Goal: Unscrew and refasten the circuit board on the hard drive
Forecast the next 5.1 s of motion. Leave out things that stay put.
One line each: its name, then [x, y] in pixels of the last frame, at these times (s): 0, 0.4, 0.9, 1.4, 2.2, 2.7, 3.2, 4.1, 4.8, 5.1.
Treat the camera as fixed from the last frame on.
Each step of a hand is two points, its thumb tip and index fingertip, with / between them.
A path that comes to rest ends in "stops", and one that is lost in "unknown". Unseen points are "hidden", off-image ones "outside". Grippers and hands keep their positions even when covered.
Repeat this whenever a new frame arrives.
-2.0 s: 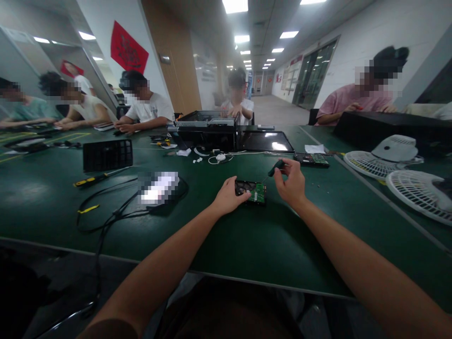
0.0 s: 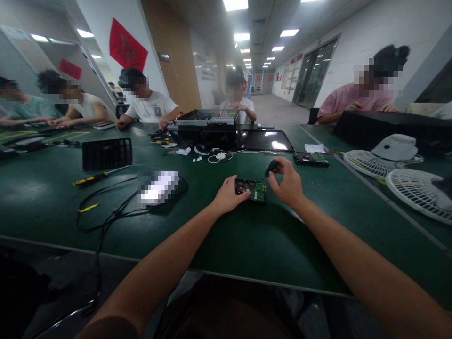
left hand: [249, 192]/[237, 175] [249, 192]/[236, 175] [249, 193]/[237, 175] [249, 192]/[237, 175] [249, 192]/[237, 176] [248, 191]/[237, 176] [249, 191]/[236, 175] [250, 202]/[252, 195] stops
right hand: [270, 174]/[274, 159] [270, 173]/[273, 159] [269, 173]/[274, 159] [269, 172]/[275, 160] [273, 171]/[278, 158] [276, 164]/[277, 158] [270, 159]/[271, 156] [273, 160]/[270, 157] [271, 157]/[270, 157] [274, 160]/[268, 157]

